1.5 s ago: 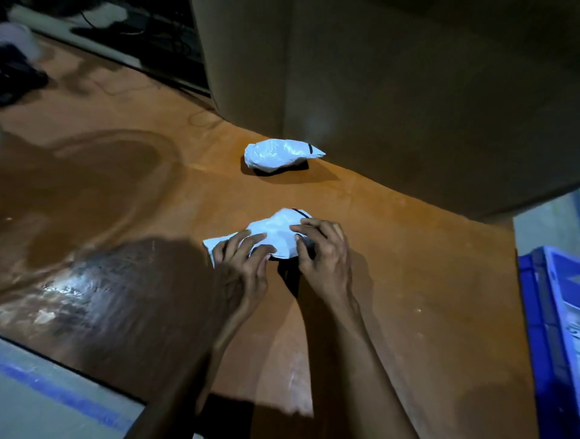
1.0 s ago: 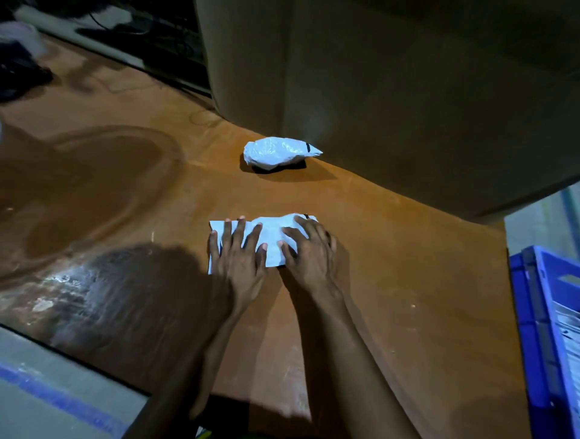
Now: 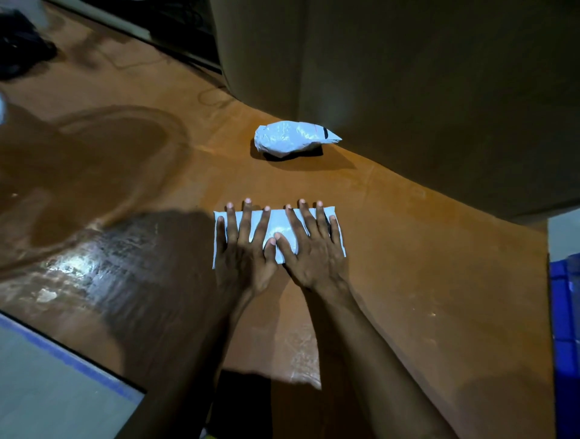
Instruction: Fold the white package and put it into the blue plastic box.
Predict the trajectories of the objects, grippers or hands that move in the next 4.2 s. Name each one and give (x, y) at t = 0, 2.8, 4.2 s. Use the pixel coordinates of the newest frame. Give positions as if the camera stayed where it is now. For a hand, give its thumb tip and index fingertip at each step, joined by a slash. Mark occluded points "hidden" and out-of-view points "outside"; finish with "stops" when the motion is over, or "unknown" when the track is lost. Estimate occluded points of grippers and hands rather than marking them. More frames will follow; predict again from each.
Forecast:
left hand: (268, 239)/(261, 208) (270, 241)/(266, 215) (283, 258)/(295, 246)
right hand: (282, 237)/(295, 207) (317, 241)/(315, 235) (308, 232)/(304, 224)

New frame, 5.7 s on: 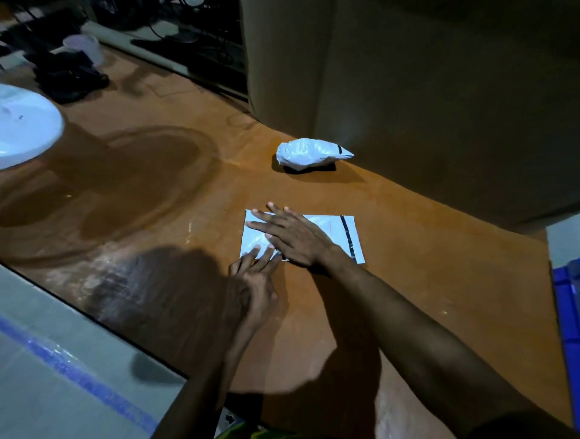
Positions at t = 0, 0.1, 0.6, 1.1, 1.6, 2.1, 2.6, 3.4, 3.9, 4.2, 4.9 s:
white plastic mailer package: (302, 237) (302, 236) (301, 239) (299, 239) (298, 238) (300, 238) (300, 239) (329, 207) (320, 239) stops
left hand: (263, 284)/(280, 263) (263, 285)/(280, 264) (269, 270)/(279, 257) (294, 240)/(292, 212) (290, 234)/(291, 211) (276, 230)/(275, 207) (301, 242)/(304, 219) (276, 225)/(295, 211) (320, 260)/(334, 252) (330, 260)/(337, 253) (326, 241)/(336, 227)
right hand: (270, 234)/(253, 220) (269, 233)/(251, 219) (288, 237)/(278, 215) (305, 239)/(305, 214) (308, 231)/(305, 211) (307, 231)/(309, 211) (327, 235)/(329, 214) (371, 224)/(363, 210) (350, 266)/(345, 258) (361, 252)/(357, 243) (354, 241)/(355, 238)

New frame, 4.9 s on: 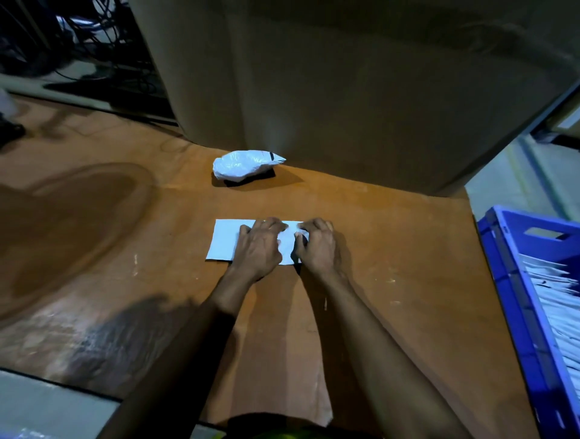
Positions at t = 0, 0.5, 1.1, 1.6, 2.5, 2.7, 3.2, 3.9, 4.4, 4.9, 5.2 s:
white plastic mailer package: (267, 242) (267, 241) (268, 243) (269, 244) (268, 243) (269, 242) (313, 235) outside (560, 239) (541, 244) (527, 256)
left hand: (275, 241)/(283, 227) (250, 244)/(250, 236) (249, 238)/(247, 219) (254, 243)/(255, 220) (238, 243)/(233, 226) (253, 243)/(241, 214) (290, 227)/(284, 219) outside/(579, 224) (550, 263)/(561, 252) (539, 291)/(523, 269) (549, 298)/(536, 276)
right hand: (301, 236)/(303, 233) (282, 242)/(276, 234) (266, 239)/(266, 226) (268, 242)/(273, 220) (273, 245)/(280, 224) (283, 239)/(301, 214) (334, 233)/(350, 228) outside outside (578, 247)/(574, 246) (565, 260)/(562, 262)

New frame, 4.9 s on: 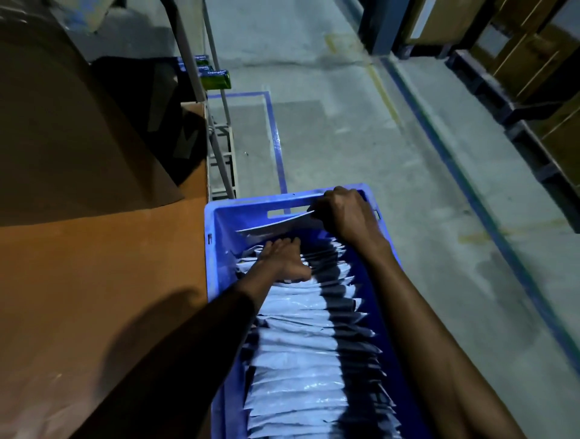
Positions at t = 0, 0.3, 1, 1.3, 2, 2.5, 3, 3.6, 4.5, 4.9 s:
white plastic mailer package: (285, 226) (288, 238) stops
white plastic mailer package: outside outside outside outside outside outside (84, 284) (108, 297) (106, 306) (100, 313)
left hand: (303, 276)/(297, 250) (306, 285)/(303, 257) (288, 268)/(285, 250) (252, 267)/(255, 252) outside outside outside outside/(15, 336) (4, 351)/(13, 308) (14, 356)/(15, 314)
right hand: (318, 217)/(316, 217) (320, 232)/(322, 232) (318, 263)/(317, 249) (303, 275)/(298, 259) outside outside (23, 330)/outside outside/(24, 327) (22, 345)/(51, 303) (28, 348)/(58, 305)

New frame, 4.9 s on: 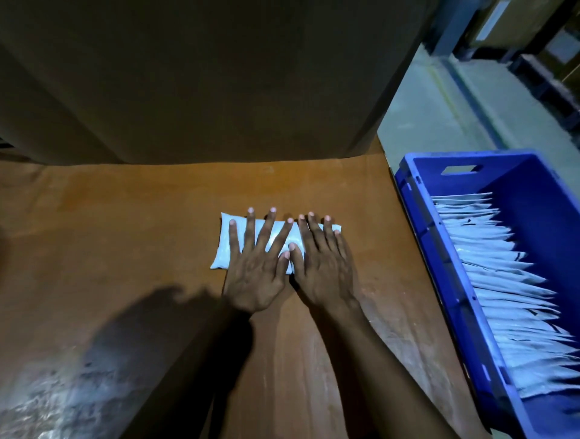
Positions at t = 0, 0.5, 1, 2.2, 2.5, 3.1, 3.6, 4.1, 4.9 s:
white plastic mailer package: (278, 245) (280, 248) (280, 246) (292, 247) (291, 248) stops
left hand: (285, 250)/(286, 218) (287, 249)/(286, 218) (287, 245)/(285, 216) (295, 289)/(302, 268) (312, 261)/(307, 229) (294, 252)/(289, 224) (285, 254)/(283, 225) (242, 261)/(234, 234) (275, 247)/(268, 218)
right hand: (297, 245)/(307, 218) (299, 244)/(306, 217) (297, 241)/(302, 215) (339, 280)/(336, 274) (323, 261)/(322, 233) (313, 242)/(317, 218) (300, 244)/(309, 218) (261, 251)/(263, 227) (300, 245)/(292, 232)

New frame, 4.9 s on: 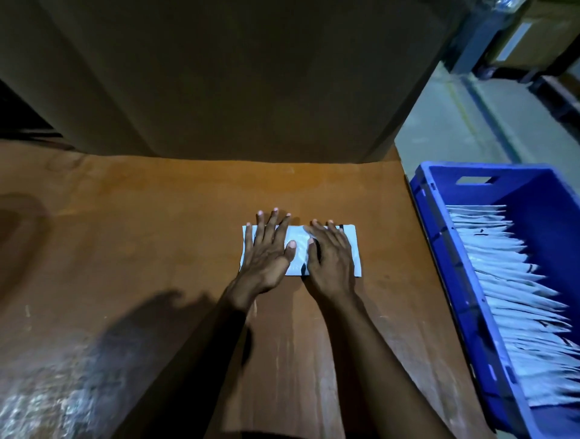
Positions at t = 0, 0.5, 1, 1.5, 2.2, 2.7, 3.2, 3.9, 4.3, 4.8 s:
white plastic mailer package: (300, 250) (294, 249) (308, 240) (310, 246) (311, 244) stops
left hand: (292, 240)/(286, 214) (272, 245)/(262, 223) (288, 245)/(288, 213) (295, 262)/(301, 239) (311, 249)/(315, 229) (311, 248)/(309, 221) (310, 245)/(310, 221) (264, 240)/(264, 216) (295, 235)/(292, 210) (299, 244)/(300, 220)
right hand: (316, 241)/(309, 229) (296, 252)/(305, 225) (324, 236)/(327, 214) (331, 254)/(329, 248) (326, 246)/(326, 242) (323, 249)/(324, 225) (319, 249)/(321, 226) (281, 236)/(280, 216) (319, 223)/(317, 209) (317, 247)/(318, 227)

